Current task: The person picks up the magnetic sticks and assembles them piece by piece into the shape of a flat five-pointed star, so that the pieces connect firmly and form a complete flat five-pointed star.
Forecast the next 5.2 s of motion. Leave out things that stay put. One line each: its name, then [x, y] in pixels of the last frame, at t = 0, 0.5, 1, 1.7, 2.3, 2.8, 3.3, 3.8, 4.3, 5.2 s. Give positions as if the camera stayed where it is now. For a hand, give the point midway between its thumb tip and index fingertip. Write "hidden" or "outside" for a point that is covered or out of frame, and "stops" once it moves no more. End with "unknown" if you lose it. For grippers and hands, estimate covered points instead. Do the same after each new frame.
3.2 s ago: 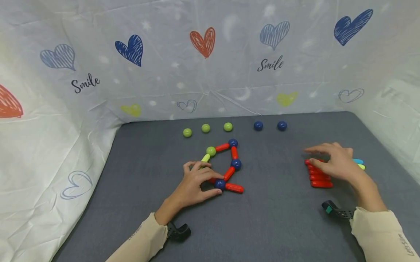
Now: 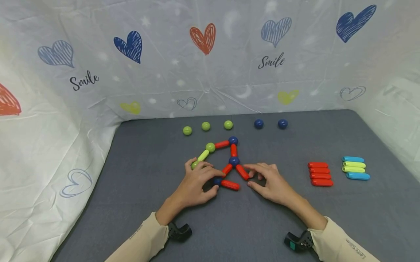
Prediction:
red magnetic stick: [242, 172] [238, 174] [235, 175] [235, 175] [235, 175] [235, 175] [235, 175] [235, 175] [231, 171] [237, 179]
blue magnetic ball: [283, 124] [283, 124] [283, 124] [283, 124] [283, 124] [279, 127] [264, 137] [252, 157] [242, 181] [241, 193]
left hand: [220, 181] [223, 184] [223, 184] [223, 181] [223, 184] [223, 184] [223, 184] [223, 184] [221, 181] [225, 188]
right hand: [244, 177] [241, 180] [239, 181] [249, 167] [279, 128] [275, 122] [262, 137] [249, 158] [240, 184] [236, 180]

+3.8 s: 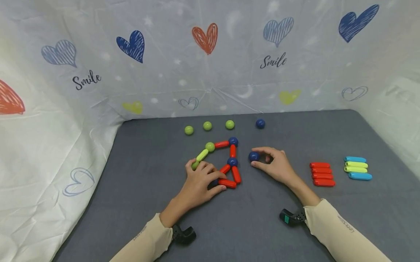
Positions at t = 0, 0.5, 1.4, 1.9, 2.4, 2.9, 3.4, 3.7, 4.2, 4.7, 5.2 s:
red magnetic stick: [236, 175] [233, 170] [238, 179] [235, 174] [232, 175] [228, 175] [226, 174] [226, 176] [226, 179] [230, 183] [225, 181]
red magnetic stick: [320, 165] [320, 165] [320, 165] [320, 165] [320, 165] [320, 165] [304, 160] [282, 161] [257, 170] [247, 173] [243, 173]
blue magnetic ball: [254, 156] [244, 181] [243, 193] [238, 188] [233, 190] [228, 190] [225, 189] [224, 190] [225, 194] [227, 198] [220, 196]
left hand: [224, 184] [223, 180] [226, 187] [223, 182] [216, 170] [213, 167] [214, 167] [212, 167] [215, 169] [218, 173] [213, 169]
right hand: [251, 157] [242, 184] [237, 180] [239, 179] [244, 176] [308, 159] [298, 158] [279, 161] [254, 172] [244, 176] [263, 166]

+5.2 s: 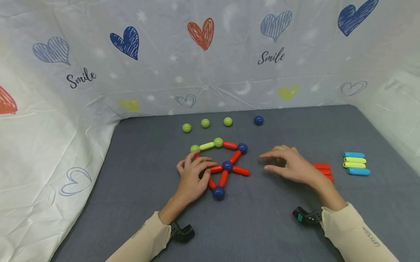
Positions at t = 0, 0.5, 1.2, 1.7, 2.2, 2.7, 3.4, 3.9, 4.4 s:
red magnetic stick: [223, 179] [223, 179] [223, 178] [223, 179] [227, 183] [229, 186] [218, 187] stops
red magnetic stick: [241, 171] [241, 172] [241, 171] [240, 171] [245, 176] [247, 178] [237, 179] stops
red magnetic stick: [321, 167] [321, 167] [298, 163] [284, 162] [269, 164] [257, 164] [245, 167] stops
blue magnetic ball: [219, 194] [218, 193] [218, 193] [218, 194] [222, 199] [224, 201] [212, 201] stops
left hand: [211, 167] [211, 167] [212, 167] [218, 170] [222, 174] [223, 176] [216, 173] stops
right hand: [261, 163] [309, 163] [291, 163] [276, 162] [264, 165] [253, 164] [245, 170] [242, 171] [242, 171]

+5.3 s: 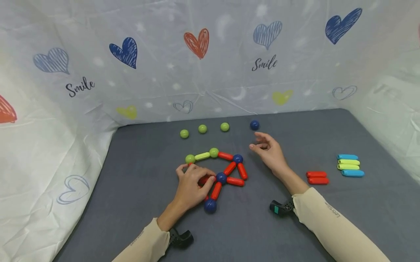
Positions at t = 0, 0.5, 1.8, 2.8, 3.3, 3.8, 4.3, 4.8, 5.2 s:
blue magnetic ball: [210, 206] [210, 206] [209, 205] [209, 205] [209, 205] [204, 206] [202, 206] [198, 205] [198, 199]
blue magnetic ball: [255, 125] [254, 126] [248, 157] [247, 174] [245, 178] [246, 188] [246, 190] [243, 190] [241, 186]
left hand: [214, 177] [213, 177] [208, 174] [229, 179] [228, 178] [230, 185] [229, 186] [224, 179] [219, 176]
right hand: [252, 139] [249, 124] [245, 157] [245, 176] [244, 178] [242, 175] [240, 181] [244, 169] [246, 165]

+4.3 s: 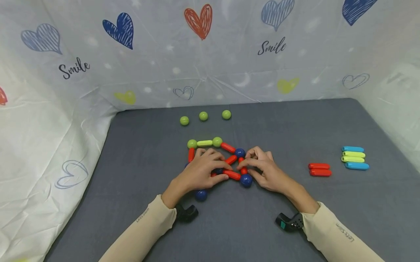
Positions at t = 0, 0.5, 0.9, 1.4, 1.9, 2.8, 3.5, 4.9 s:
red magnetic stick: [232, 175] [228, 174] [227, 170] [225, 172] [224, 173] [215, 172] [216, 174] hidden
red magnetic stick: [243, 166] [240, 166] [239, 162] [239, 169] [238, 171] [229, 174] [229, 174] [223, 178]
red magnetic stick: [319, 166] [319, 166] [319, 166] [319, 166] [319, 167] [274, 138] stops
red magnetic stick: [320, 172] [320, 172] [320, 172] [320, 172] [321, 173] [275, 142] [275, 143] [247, 166]
blue magnetic ball: [201, 194] [197, 193] [196, 187] hidden hidden hidden [182, 166] [183, 158]
blue magnetic ball: [246, 180] [242, 181] [241, 176] [236, 183] [234, 185] [220, 186] [220, 186] [211, 188]
left hand: [229, 175] [224, 168] [218, 165] [219, 164] [218, 164] [214, 161] [218, 160] [222, 164]
right hand: [240, 171] [244, 158] [247, 155] [282, 152] [316, 171] [272, 141] [273, 144] [245, 167]

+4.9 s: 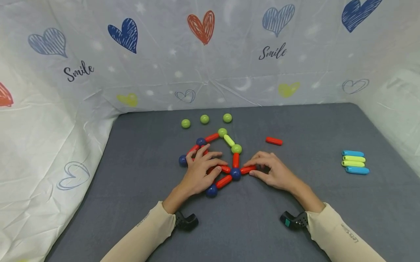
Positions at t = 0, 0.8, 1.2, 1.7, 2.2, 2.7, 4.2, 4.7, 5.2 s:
magnetic stick and ball assembly: [214, 159] [215, 162] [215, 162] [215, 162] [215, 160] hidden [211, 159] [206, 154] [205, 155]
red magnetic stick: [224, 181] [213, 187] [213, 187] [216, 185] [216, 184] hidden [208, 180] hidden hidden
red magnetic stick: [274, 141] [273, 141] [271, 147] [266, 151] [251, 163] [246, 166] [239, 169] [229, 169] [229, 169]
red magnetic stick: [248, 170] [242, 182] [242, 182] [242, 182] [241, 181] hidden [233, 180] [220, 178] [220, 178]
blue magnetic ball: [184, 160] [183, 156] [183, 156] [183, 156] [184, 152] hidden [182, 147] [182, 138] [182, 138]
blue magnetic ball: [211, 191] [199, 193] [199, 193] hidden hidden hidden hidden hidden [176, 170]
left hand: [222, 167] [221, 175] [222, 175] [230, 181] [228, 180] unknown
right hand: [246, 171] [270, 142] [268, 146] [263, 152] [248, 165] [245, 165] [246, 170] [244, 157] [236, 124]

